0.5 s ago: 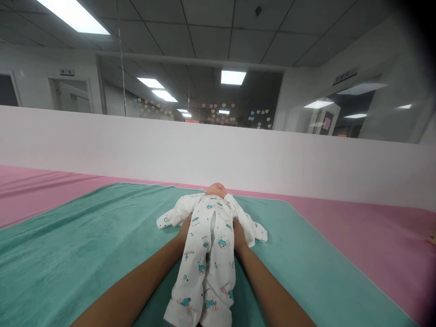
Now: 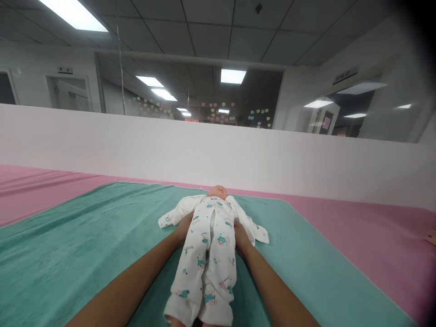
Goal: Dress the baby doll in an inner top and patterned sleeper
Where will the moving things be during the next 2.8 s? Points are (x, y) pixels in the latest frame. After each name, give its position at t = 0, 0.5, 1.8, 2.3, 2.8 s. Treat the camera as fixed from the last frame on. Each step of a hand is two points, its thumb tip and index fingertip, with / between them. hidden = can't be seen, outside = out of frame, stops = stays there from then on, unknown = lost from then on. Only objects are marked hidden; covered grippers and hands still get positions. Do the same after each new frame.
baby doll in white patterned sleeper: (212, 229) (211, 232) (223, 245) (226, 248) (231, 251)
left hand: (204, 220)/(207, 217) (196, 222)/(196, 216) outside outside outside
right hand: (226, 223)/(222, 223) (234, 219)/(227, 217) outside (248, 322)/(245, 316) (255, 300)/(251, 308)

